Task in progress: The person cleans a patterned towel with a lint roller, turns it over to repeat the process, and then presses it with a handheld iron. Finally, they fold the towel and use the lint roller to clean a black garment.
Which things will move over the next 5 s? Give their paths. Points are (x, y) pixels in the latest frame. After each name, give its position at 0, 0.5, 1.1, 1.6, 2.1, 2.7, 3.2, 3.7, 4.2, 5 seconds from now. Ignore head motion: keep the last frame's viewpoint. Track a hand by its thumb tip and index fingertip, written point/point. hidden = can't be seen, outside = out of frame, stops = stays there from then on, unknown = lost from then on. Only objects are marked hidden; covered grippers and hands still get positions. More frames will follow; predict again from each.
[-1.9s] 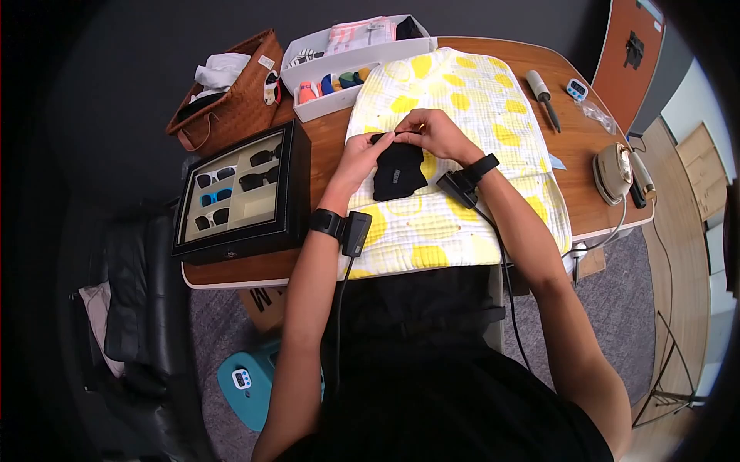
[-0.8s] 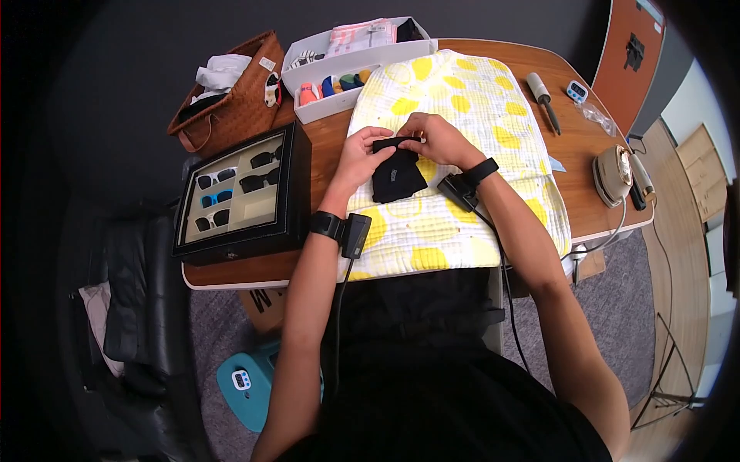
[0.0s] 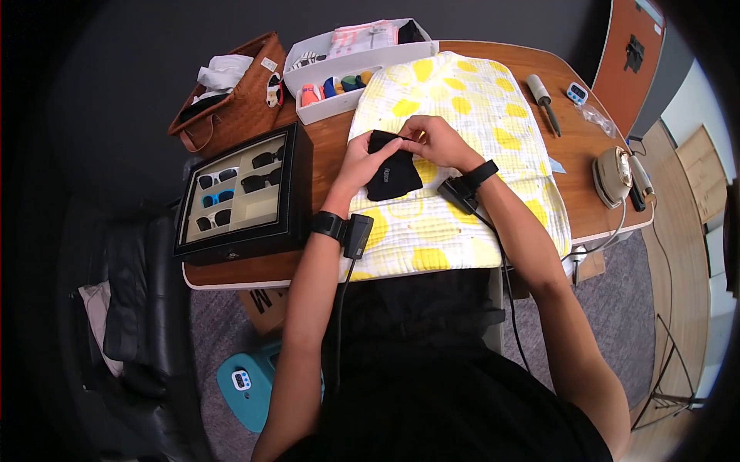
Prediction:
black socks: (393, 169) (393, 170) (395, 168) (392, 164) (401, 131) (406, 166) (395, 155) (387, 149) (378, 160) (380, 158)
lint roller: (543, 100) (543, 100) (543, 100) (543, 100) (543, 100) (543, 100) (544, 99) (525, 55) (377, 140) (387, 132)
left hand: (395, 138)/(396, 137) (397, 139)/(395, 142) (399, 140)/(397, 141) (393, 139)/(390, 136) (403, 151)/(404, 142) (396, 141)/(407, 134) (382, 129)/(393, 130) (353, 120)/(371, 112) (320, 123)/(355, 113) (323, 124)/(351, 118)
right hand: (399, 148)/(404, 140) (401, 148)/(407, 140) (405, 141)/(402, 132) (403, 142)/(397, 130) (416, 105)/(414, 98) (408, 120)/(404, 120) (541, 112)/(559, 124) (521, 78)/(511, 81) (395, 159)/(403, 153) (408, 151)/(414, 152)

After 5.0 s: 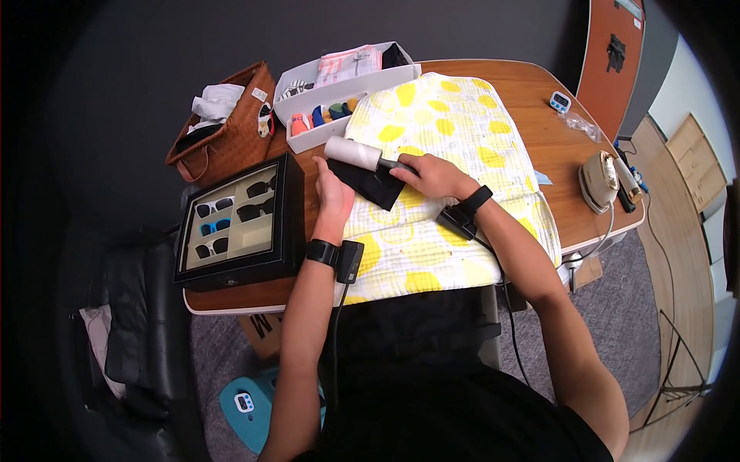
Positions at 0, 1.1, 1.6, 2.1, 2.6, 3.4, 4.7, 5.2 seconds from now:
black socks: (369, 184) (366, 175) (367, 176) (371, 166) (388, 179) (389, 180) (378, 162) (392, 184)
lint roller: (372, 159) (403, 189) (403, 150) (415, 135) (407, 142) (419, 143) (424, 137) (424, 137)
left hand: (312, 153)/(339, 146) (339, 162)/(348, 160) (328, 149)/(342, 151) (400, 180)/(398, 155) (390, 188)/(367, 158) (399, 197)/(360, 154) (375, 162)/(378, 155) (362, 161)/(366, 158)
right hand: (393, 177)/(400, 176) (426, 189)/(416, 180) (427, 161)/(431, 163) (431, 145)/(436, 143) (431, 143)/(431, 145) (436, 155)/(443, 150) stops

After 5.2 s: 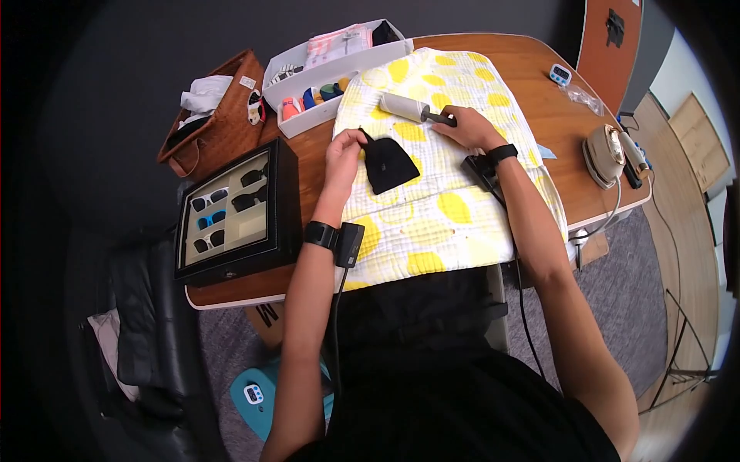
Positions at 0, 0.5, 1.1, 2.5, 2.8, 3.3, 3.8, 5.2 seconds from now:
black socks: (388, 163) (388, 166) (381, 162) (381, 166) (382, 168) (382, 172) (383, 177) (379, 157)
lint roller: (420, 112) (420, 112) (420, 112) (400, 140) (402, 143) (403, 148) (407, 154) (418, 172)
left hand: (355, 140)/(360, 137) (360, 140)/(360, 149) (363, 150)/(363, 140) (321, 132)/(348, 139) (322, 132)/(349, 136) (324, 132)/(353, 134) (332, 132)/(353, 135) (352, 137)/(356, 135)
right hand: (434, 127)/(442, 120) (434, 127)/(443, 119) (434, 126)/(441, 119) (424, 145)/(425, 147) (425, 144)/(430, 151) (424, 144)/(432, 153) (426, 149)/(436, 158) (437, 161)/(445, 166)

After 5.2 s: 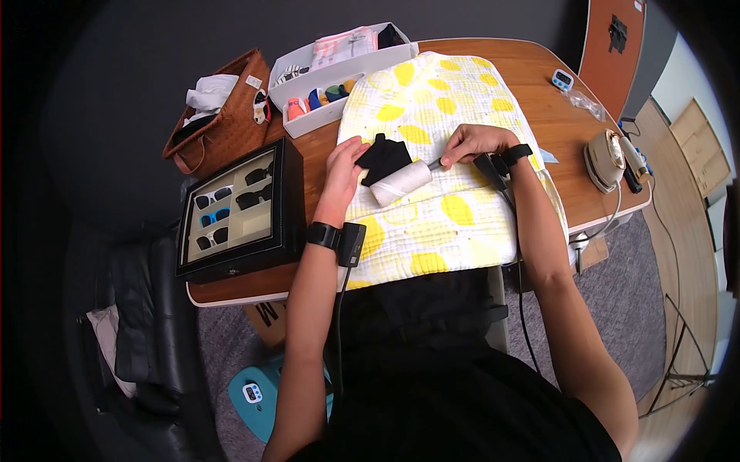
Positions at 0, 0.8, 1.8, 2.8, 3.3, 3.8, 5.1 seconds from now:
black socks: (384, 158) (388, 161) (386, 161) (388, 164) (386, 161) (398, 168) (391, 160)
lint roller: (422, 173) (418, 106) (432, 99) (418, 101) (452, 82) (431, 97) (431, 97)
left hand: (357, 138)/(361, 136) (381, 147)/(379, 143) (372, 141)/(379, 141) (373, 142)/(376, 137) (362, 139)/(363, 139) (399, 167)/(395, 153) (372, 136)/(384, 134)
right hand: (441, 163)/(448, 168) (436, 112)/(440, 128) (447, 105)/(443, 123) (434, 110)/(445, 123) (455, 97)/(461, 107) (415, 134)/(413, 129) (404, 127)/(402, 140)

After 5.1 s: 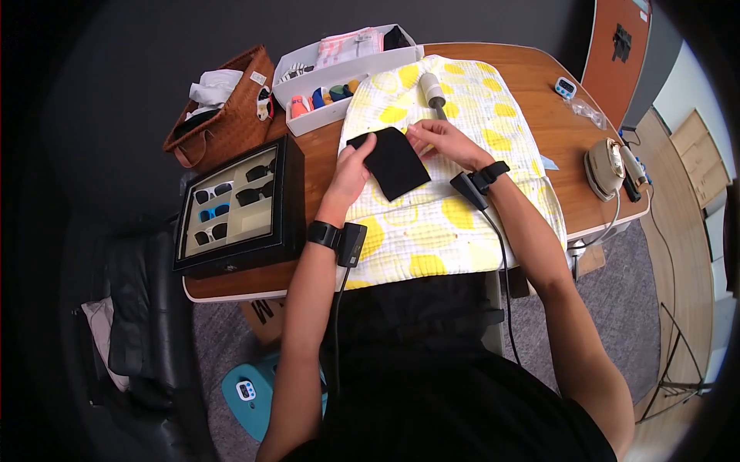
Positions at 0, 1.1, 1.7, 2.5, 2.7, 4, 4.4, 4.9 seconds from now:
black socks: (393, 162) (406, 138) (402, 137) (396, 140) stops
left hand: (375, 137)/(387, 135) (393, 153)/(394, 143) (396, 159)/(401, 149) (389, 150)/(389, 145) (392, 155)/(391, 145) stops
right hand: (407, 129)/(405, 142) (397, 153)/(402, 156) (400, 151)/(405, 153) (395, 162)/(410, 165) (395, 164)/(406, 166) unknown

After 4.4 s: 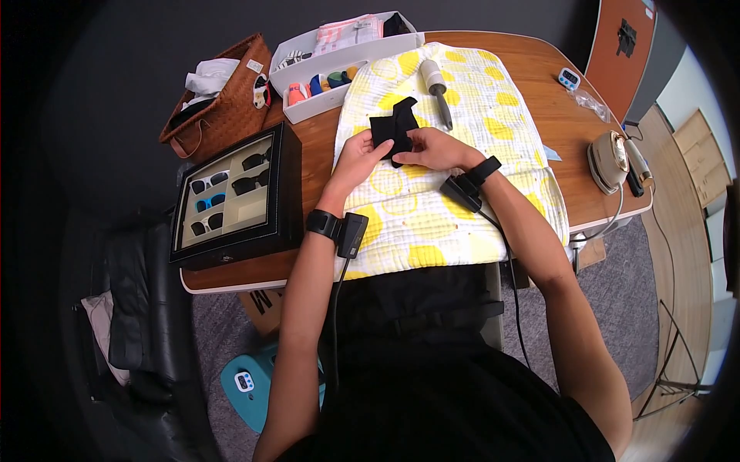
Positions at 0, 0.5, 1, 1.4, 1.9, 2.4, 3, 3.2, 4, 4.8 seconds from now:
black socks: (394, 129) (394, 129) (397, 122) (400, 122) (397, 116) (396, 126) (379, 132) (379, 124) (366, 123) (383, 141)
left hand: (391, 141)/(393, 135) (395, 145)/(393, 134) (381, 135)/(388, 142) (392, 145)/(392, 142) (368, 125)/(379, 122) (374, 131)/(387, 118) (365, 129)/(367, 118) (367, 126)/(374, 115) (363, 129)/(371, 127) (367, 140)/(367, 125)
right hand: (394, 160)/(400, 155) (395, 161)/(402, 156) (397, 143)/(407, 137) (394, 141)/(405, 141) (422, 102)/(402, 102) (400, 125)/(398, 119) (381, 128)/(375, 132) (383, 124)/(385, 122) (378, 131)/(375, 127) (376, 143)/(370, 144)

